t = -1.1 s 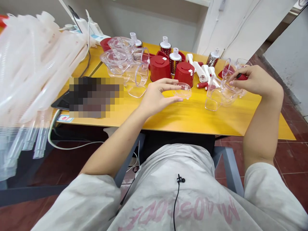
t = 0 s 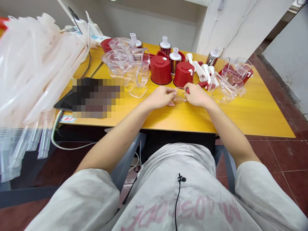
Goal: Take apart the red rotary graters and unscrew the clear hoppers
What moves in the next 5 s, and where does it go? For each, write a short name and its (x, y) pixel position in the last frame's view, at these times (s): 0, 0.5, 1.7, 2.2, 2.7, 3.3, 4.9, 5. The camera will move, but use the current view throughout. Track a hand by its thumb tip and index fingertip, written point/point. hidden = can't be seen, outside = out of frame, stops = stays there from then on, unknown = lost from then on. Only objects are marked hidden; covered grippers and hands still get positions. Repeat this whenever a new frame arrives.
red-handled screwdriver: (188, 91) (190, 91) (193, 91) (226, 93) (285, 95) (246, 104) (228, 59) (222, 64)
small clear plastic lid: (180, 96) (177, 95) (177, 93) (179, 88) (263, 73) (237, 99) hidden hidden
clear plastic hopper: (225, 89) (225, 89) (225, 89) (225, 89) (225, 89) (235, 83) (232, 80) (232, 80)
clear plastic hopper: (116, 63) (116, 63) (116, 63) (116, 63) (116, 63) (116, 63) (118, 63) (126, 67)
left hand: (182, 94)/(176, 98) (181, 106)/(179, 89) (180, 103)/(178, 89) (181, 100)/(177, 82) (215, 102)/(213, 62) (229, 94)/(233, 76) (137, 78)/(108, 44) unknown

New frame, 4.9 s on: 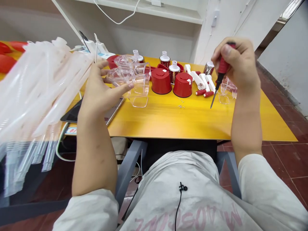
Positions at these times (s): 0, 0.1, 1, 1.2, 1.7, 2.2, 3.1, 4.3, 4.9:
red-handled screwdriver: (221, 72) (217, 76) (229, 62) (221, 65) (216, 66) (214, 63) hidden (214, 59) (215, 61)
clear plastic hopper: (123, 78) (130, 81) (196, 110) stops
right hand: (218, 43)/(214, 59) (210, 51)/(209, 64) (267, 17)/(228, 41) (235, 26)/(221, 42) (214, 36)/(208, 50) (208, 40)/(212, 33) unknown

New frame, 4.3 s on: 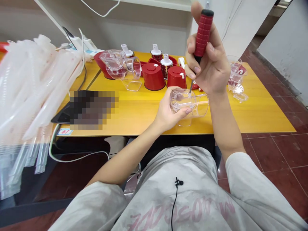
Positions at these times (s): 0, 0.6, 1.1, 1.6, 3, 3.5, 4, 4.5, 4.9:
right hand: (205, 41)/(195, 16) (205, 40)/outside (194, 52)/(202, 1) (194, 57)/(215, 7) (184, 45)/(188, 5) (191, 40)/(194, 5) (212, 24)/outside (212, 38)/outside (209, 32)/outside

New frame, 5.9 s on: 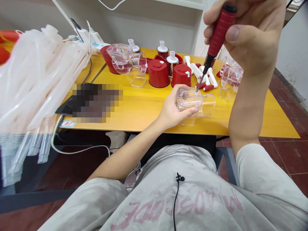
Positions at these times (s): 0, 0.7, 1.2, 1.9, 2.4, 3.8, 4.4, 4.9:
red-handled screwdriver: (216, 44) (212, 44) (208, 44) (211, 41) (211, 41) (213, 44) stops
left hand: (198, 113)/(189, 90) (198, 112)/(189, 90) (197, 112)/(188, 90) (198, 112)/(188, 90) (198, 112)/(189, 90) (197, 88)/(196, 91) (197, 89)/(196, 92) (199, 89)/(195, 92)
right hand: (228, 26)/outside outside (211, 24)/(211, 0) (214, 33)/outside outside/(211, 12) (213, 25)/(211, 2) outside (217, 23)/outside

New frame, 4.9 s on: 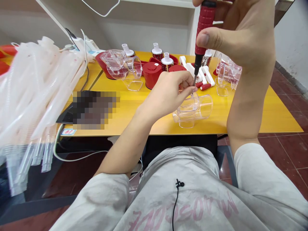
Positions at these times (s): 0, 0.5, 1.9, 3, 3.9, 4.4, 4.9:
right hand: (202, 21)/outside (218, 30)/outside (208, 22)/(191, 2) (212, 34)/outside unknown

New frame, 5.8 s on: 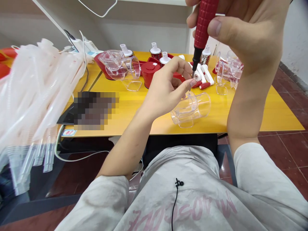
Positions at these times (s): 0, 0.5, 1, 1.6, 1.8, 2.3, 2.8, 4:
red-handled screwdriver: (201, 37) (197, 39) (195, 42) (194, 42) (195, 40) (193, 41) (196, 37) (195, 40)
clear plastic hopper: (191, 109) (191, 108) (190, 108) (190, 108) (190, 108) (190, 108) (190, 107) (185, 102)
left hand: (203, 78)/(191, 75) (199, 110)/(191, 95) (198, 109)/(192, 96) (198, 108)/(191, 97) (198, 108)/(191, 97) (197, 109)/(193, 94) (195, 105)/(192, 89) (193, 118)/(190, 85)
right hand: (216, 24)/outside (205, 30)/outside (206, 30)/outside (199, 27)/outside outside (195, 18)/outside outside (185, 32)/outside

